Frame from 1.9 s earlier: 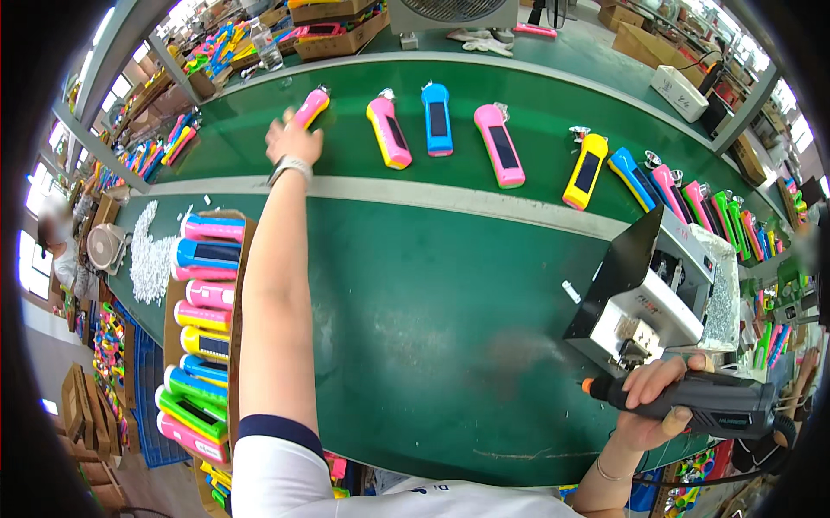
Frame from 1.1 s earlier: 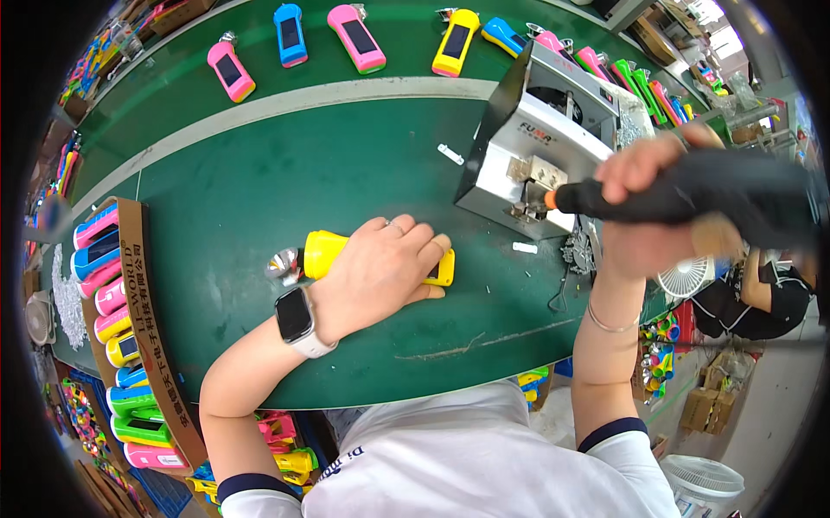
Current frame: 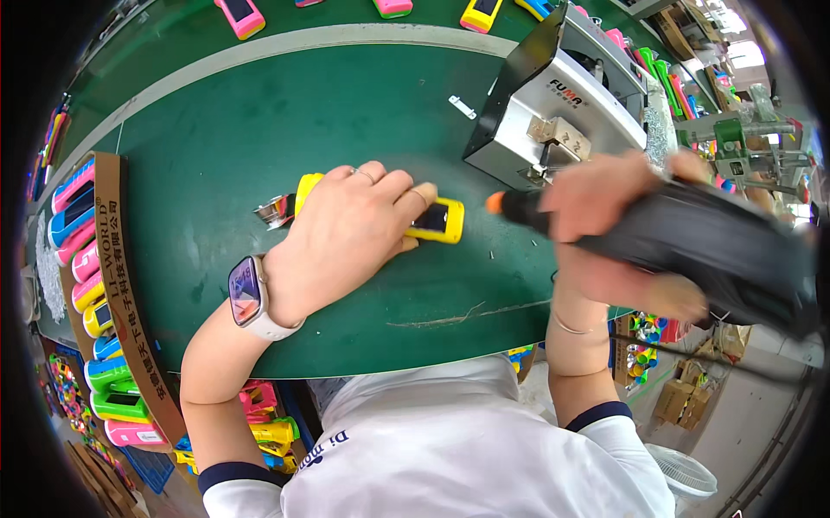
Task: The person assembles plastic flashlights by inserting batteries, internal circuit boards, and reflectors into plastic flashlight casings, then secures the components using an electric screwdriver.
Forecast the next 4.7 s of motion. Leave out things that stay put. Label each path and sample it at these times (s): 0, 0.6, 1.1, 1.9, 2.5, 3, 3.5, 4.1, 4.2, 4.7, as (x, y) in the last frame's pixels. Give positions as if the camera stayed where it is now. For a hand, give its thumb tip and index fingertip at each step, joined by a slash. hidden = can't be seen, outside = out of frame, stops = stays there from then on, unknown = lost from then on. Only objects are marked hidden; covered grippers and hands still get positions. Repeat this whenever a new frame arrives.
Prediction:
yellow and pink flashlight: (379, 211) (387, 188) (384, 190) (391, 234) (391, 215) (299, 25) (243, 4) stops
black electric screwdriver: (668, 243) (657, 215) (638, 199) (745, 233) stops
blue and pink flashlight: (74, 214) (74, 214) (74, 214) (74, 214) (74, 214) (74, 214) (72, 221) (362, 239) (406, 224) (428, 237)
white lens ring: (53, 240) (53, 240) (53, 240) (53, 240) (53, 240) (53, 240) (115, 238) (280, 239) (321, 211) (350, 200)
left hand: (413, 240)/(432, 191) (403, 216)/(410, 163) (399, 221)/(409, 168) (365, 270)/(365, 217) (363, 248)/(358, 202) (210, 48)/(210, 11) (75, 237)/(69, 208) (302, 239)/(318, 199) (323, 200)/(349, 176) (345, 158)/(388, 157)
right hand: (681, 313)/(629, 115) (716, 308)/(681, 123) (662, 269)/(598, 102) (404, 248)/(412, 225) (399, 241)/(394, 214) (442, 267)/(433, 225) (456, 254)/(447, 228) (437, 247)/(431, 191) (474, 239)/(463, 206) (507, 243)/(485, 223)

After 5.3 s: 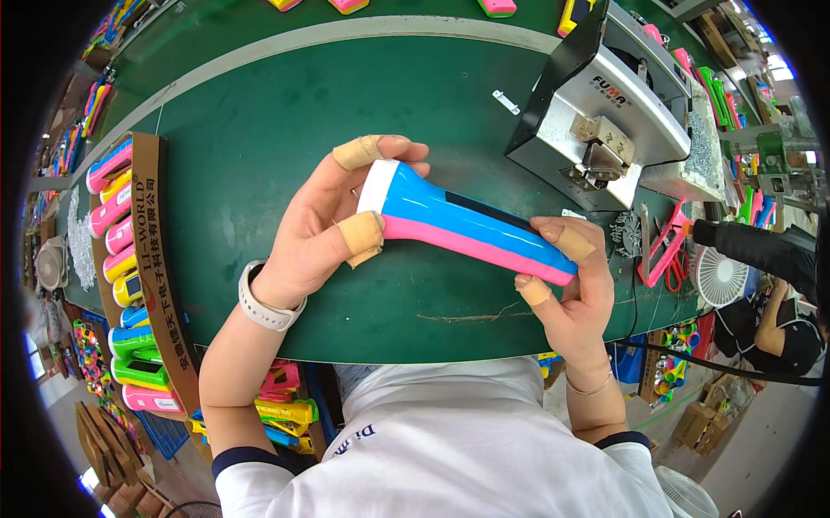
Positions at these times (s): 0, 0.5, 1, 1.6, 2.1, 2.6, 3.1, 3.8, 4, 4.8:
blue and pink flashlight: (464, 227) (441, 248) (440, 261) (451, 239) (448, 236) (457, 233) (452, 242) (443, 234) (450, 225) (451, 211)
white lens ring: (375, 198) (360, 218) (356, 242) (338, 198) (322, 195) (364, 198) (363, 200) (372, 211) (371, 216) (317, 174)
left hand: (378, 220)/(399, 138) (387, 271)/(394, 157) (395, 289)/(389, 183) (364, 246)/(361, 149) (355, 248)/(327, 139) (356, 215)/(388, 158) (346, 205)/(392, 170) (389, 221)/(387, 181) (384, 240)/(383, 182) (346, 235)/(340, 148)
right hand: (514, 277)/(539, 232) (495, 296)/(516, 279) (502, 303)/(531, 272) (499, 301)/(555, 222) (506, 291)/(551, 233) (579, 217)/(509, 238) (575, 228)/(495, 275) (478, 266)/(470, 203) (489, 246)/(476, 194) (466, 244)/(476, 187)

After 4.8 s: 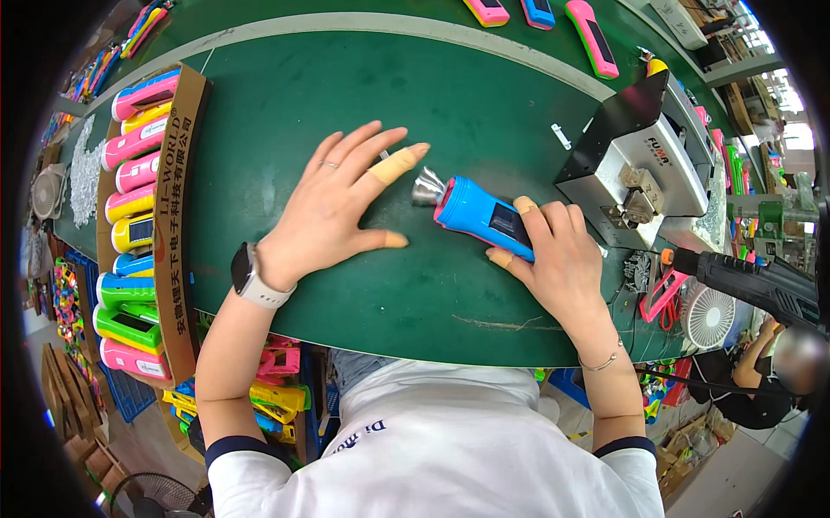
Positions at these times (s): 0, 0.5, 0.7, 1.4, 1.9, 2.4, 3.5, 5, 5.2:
blue and pink flashlight: (495, 223) (546, 256) (576, 309) (574, 341) (559, 333) (547, 344) (571, 357) (510, 257) (508, 241)
white lens ring: (385, 158) (365, 164) stops
silver reflector cone: (428, 188) (507, 237) (545, 291) (519, 278) hidden hidden hidden (412, 240) (411, 241)
left hand: (389, 226)/(412, 139) (473, 270)/(505, 189) (500, 342)/(544, 223) (520, 318)/(564, 322) (493, 334)/(539, 326) (478, 342)/(528, 338) (510, 345)/(571, 355) (454, 286)/(476, 173) (464, 257)/(462, 151)
right hand: (499, 256)/(521, 206) (522, 277)/(557, 223) (535, 276)/(567, 243) (522, 291)/(549, 253) (514, 318)/(530, 264) (508, 333)/(525, 275) (511, 306)/(536, 259) (524, 308)/(539, 242) (537, 302)/(537, 242)

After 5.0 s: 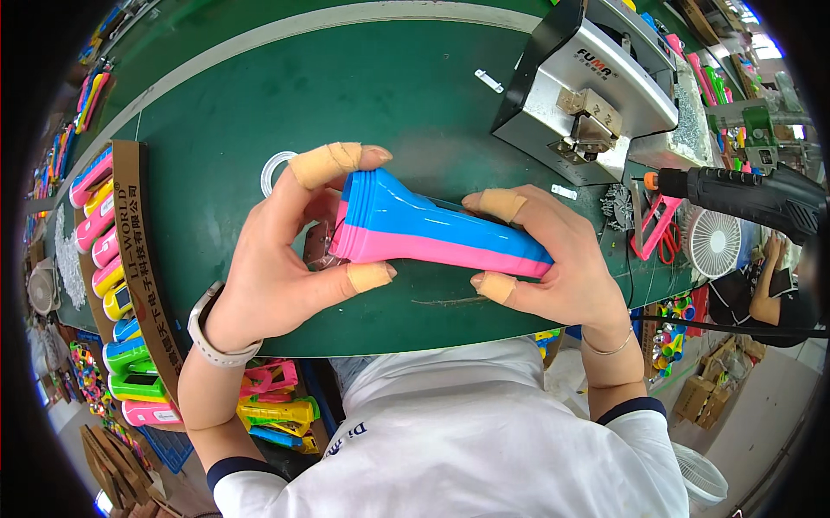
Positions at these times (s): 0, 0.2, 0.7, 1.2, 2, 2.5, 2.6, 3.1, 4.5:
blue and pink flashlight: (438, 231) (436, 213) (448, 202) (449, 247) (394, 213) (262, 234) (247, 234) (266, 238) (382, 302)
white lens ring: (281, 175) (281, 175) (281, 175) (281, 175) (281, 175) (282, 176) (281, 178) (301, 174) (297, 170)
silver reflector cone: (322, 243) (314, 246) (328, 164) (324, 187) (470, 231) (196, 158) (190, 158) (212, 151) (310, 296)
left hand: (384, 277)/(369, 154) (361, 251)/(355, 134) (271, 162)/(341, 139) (459, 294)/(456, 206) (402, 246)/(365, 192) (245, 231)/(260, 177) (241, 237)/(250, 179) (261, 244)/(262, 184) (366, 296)/(378, 248)
right hand: (477, 280)/(473, 205) (484, 273)/(473, 205) (513, 222)/(454, 213) (446, 278)/(439, 221) (449, 251)/(442, 230) (337, 205)/(311, 162) (314, 203)/(287, 156) (331, 190)/(307, 148) (398, 374)/(437, 323)

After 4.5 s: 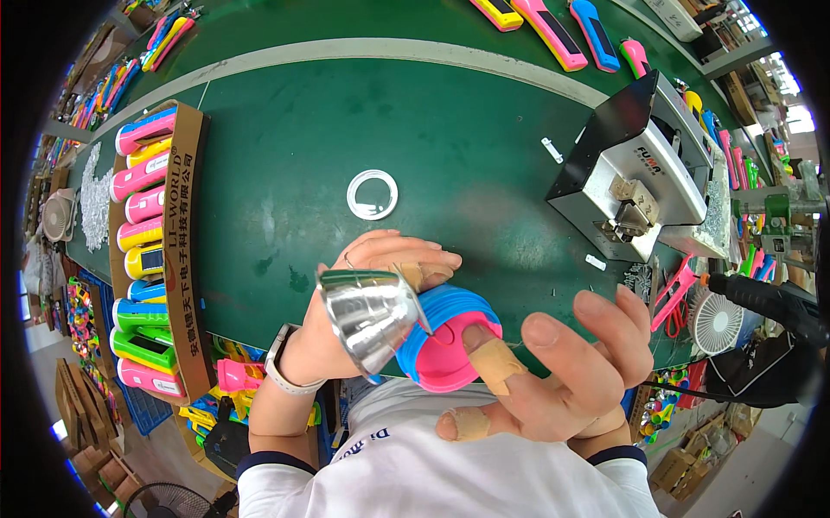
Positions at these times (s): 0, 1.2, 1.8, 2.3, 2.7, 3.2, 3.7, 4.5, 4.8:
black electric screwdriver: (770, 302) (770, 302) (770, 302) (757, 290) (763, 322) (734, 289) (673, 267) (636, 294) (636, 291)
blue and pink flashlight: (444, 334) (452, 351) (416, 219) (459, 237) (473, 237) (428, 273) (431, 258) stops
silver reflector cone: (370, 315) hidden (500, 188) (486, 157) (485, 153) (336, 300) (347, 281) (346, 272) (345, 272)
left hand: (421, 325)/(442, 285) (448, 328)/(450, 298) (450, 238)/(406, 142) (477, 222)/(463, 156) (464, 269)/(496, 269) (454, 300)/(472, 247) (468, 292)/(492, 246) (485, 293)/(496, 252) (484, 294)/(495, 253)
right hand: (451, 397)/(496, 360) (470, 361)/(484, 344) (575, 290)/(588, 221) (760, 300)/(769, 272) (794, 391)/(809, 246) (788, 390)/(785, 177) (748, 332)/(705, 149) (721, 398)/(639, 207) (717, 399)/(651, 215)

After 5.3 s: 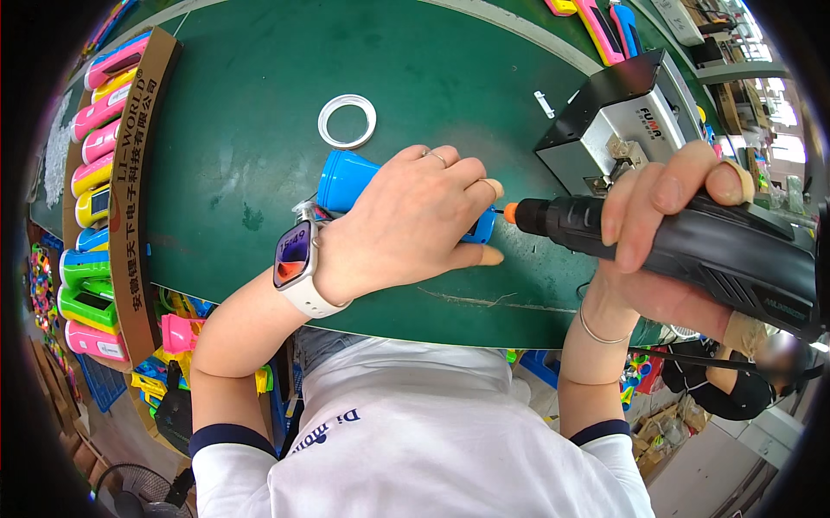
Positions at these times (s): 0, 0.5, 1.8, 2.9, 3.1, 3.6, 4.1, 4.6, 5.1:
black electric screwdriver: (674, 246) (662, 314) (660, 322) hidden hidden (792, 364) hidden hidden hidden
left hand: (470, 241)/(485, 198) (463, 192)/(464, 184) (469, 207)/(480, 196) (404, 269)/(423, 250) (441, 285)/(455, 268) (663, 139)/(673, 121) (394, 130)/(397, 54) (41, 280)/(51, 275) (72, 312)/(90, 296)
right hand: (734, 386)/(736, 173) (688, 434)/(706, 253) (695, 422)/(686, 248) (668, 425)/(633, 264) (703, 433)/(707, 298) (754, 361)/(747, 262) (466, 197)/(452, 189) (150, 177)/(186, 179) (135, 170)/(159, 181)

